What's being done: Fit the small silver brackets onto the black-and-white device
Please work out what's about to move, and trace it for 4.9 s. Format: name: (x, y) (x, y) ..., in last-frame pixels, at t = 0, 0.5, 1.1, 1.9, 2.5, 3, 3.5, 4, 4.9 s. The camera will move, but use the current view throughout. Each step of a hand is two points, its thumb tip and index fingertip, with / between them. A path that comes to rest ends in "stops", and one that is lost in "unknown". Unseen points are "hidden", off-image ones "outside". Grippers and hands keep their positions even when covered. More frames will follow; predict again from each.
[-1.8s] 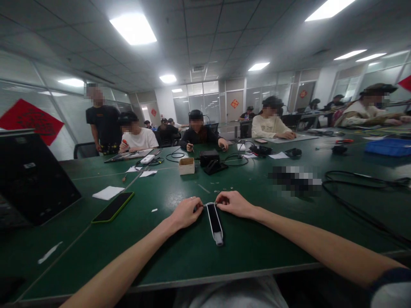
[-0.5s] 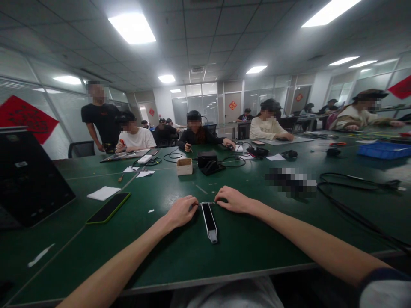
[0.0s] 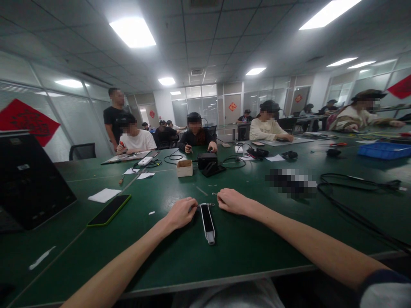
right hand: (219, 204)/(220, 205) (215, 204)/(212, 205) (215, 205)/(211, 204) (212, 207)/(210, 206) (211, 210)/(210, 205) (212, 208)/(211, 207) (211, 208)/(210, 207) (211, 208)/(210, 206) (217, 207)/(215, 208)

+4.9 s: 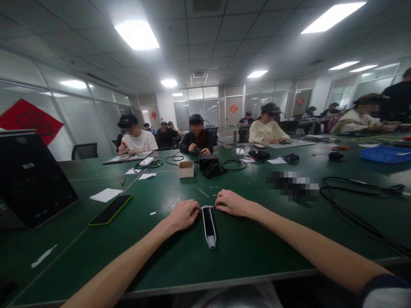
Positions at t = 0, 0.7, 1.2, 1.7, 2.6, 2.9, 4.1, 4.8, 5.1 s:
left hand: (198, 211)/(200, 212) (200, 209)/(200, 206) (207, 212)/(207, 210) (199, 207)/(201, 206) (197, 213)/(201, 211) (198, 212)/(200, 211) stops
right hand: (218, 208)/(216, 209) (217, 201)/(216, 202) (209, 208)/(207, 202) (214, 205)/(212, 204) (216, 208)/(216, 209) (216, 208)/(216, 209) (233, 194)/(230, 194) (229, 193)/(226, 192) (226, 201)/(224, 198)

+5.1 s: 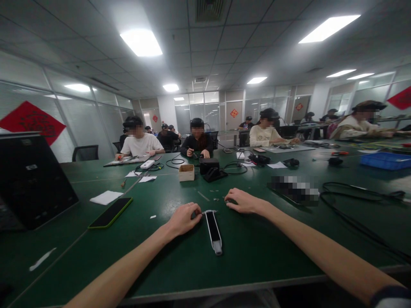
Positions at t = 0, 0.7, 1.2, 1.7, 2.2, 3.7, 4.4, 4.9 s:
small silver bracket: (230, 206) (223, 210) hidden hidden hidden (219, 216) stops
small silver bracket: hidden hidden hidden hidden (181, 207) (199, 219) stops
left hand: (201, 215)/(201, 216) (201, 215)/(201, 216) (201, 214)/(201, 216) (201, 215)/(201, 216) (186, 211)/(188, 205) (201, 216)/(204, 214) (197, 213)/(200, 210) (197, 209)/(199, 206)
right hand: (227, 205)/(225, 202) (218, 214)/(218, 212) (216, 215)/(217, 213) (218, 213)/(217, 213) (218, 213)/(217, 213) (217, 212)/(217, 212) (218, 198)/(217, 197) (206, 203)/(205, 203)

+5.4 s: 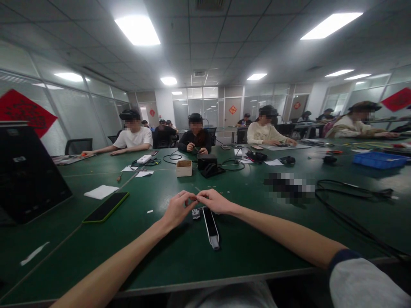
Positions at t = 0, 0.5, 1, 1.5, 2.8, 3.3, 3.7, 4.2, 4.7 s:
left hand: (196, 201)/(196, 200) (193, 210)/(194, 211) (197, 211)/(198, 211) (198, 211)/(198, 210) (200, 212)/(198, 212) (198, 209)/(198, 211) (199, 211)/(197, 212) (199, 208)/(198, 211) (189, 204)/(192, 205)
right hand: (197, 197)/(194, 202) (216, 205)/(214, 205) (215, 208)/(214, 208) (215, 208)/(215, 209) (215, 209)/(215, 209) (215, 208)/(215, 209) (216, 208)/(215, 209) (215, 208)/(215, 208) (217, 194)/(214, 192)

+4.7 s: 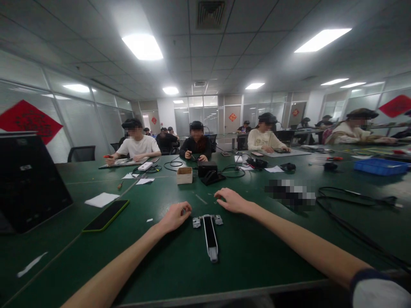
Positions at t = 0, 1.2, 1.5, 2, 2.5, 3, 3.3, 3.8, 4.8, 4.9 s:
left hand: (190, 214)/(192, 214) (200, 213)/(201, 214) (197, 213)/(198, 214) (197, 214)/(198, 214) (197, 214)/(199, 215) (195, 216)/(198, 217) (196, 219)/(198, 220) (197, 217)/(200, 219) (200, 220)/(200, 221) (200, 220)/(200, 221)
right hand: (218, 203)/(215, 200) (219, 203)/(217, 198) (249, 191)/(255, 183) (253, 188)/(263, 182) (256, 189)/(266, 184) (230, 198)/(230, 193) (220, 212)/(219, 211) (217, 217)/(217, 217) stops

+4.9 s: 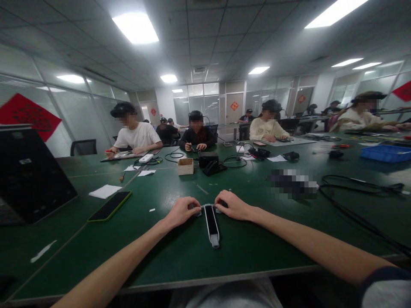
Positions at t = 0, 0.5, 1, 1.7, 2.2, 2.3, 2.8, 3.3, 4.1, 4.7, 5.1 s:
left hand: (200, 208)/(200, 209) (200, 208)/(200, 208) (201, 208)/(200, 208) (200, 208)/(199, 209) (199, 209)/(199, 210) (199, 209)/(199, 210) (199, 208)/(199, 209) (199, 209)/(199, 209) (198, 209)/(198, 209) (184, 201)/(187, 194) (190, 202)/(192, 203)
right hand: (217, 206)/(217, 206) (240, 187)/(241, 178) (272, 182)/(280, 169) (240, 185)/(236, 178) (221, 195)/(220, 197) (219, 199)/(218, 200) (216, 203)/(215, 204) (215, 203)/(215, 204) (215, 201)/(214, 202) (230, 190)/(228, 190) (220, 201)/(219, 200)

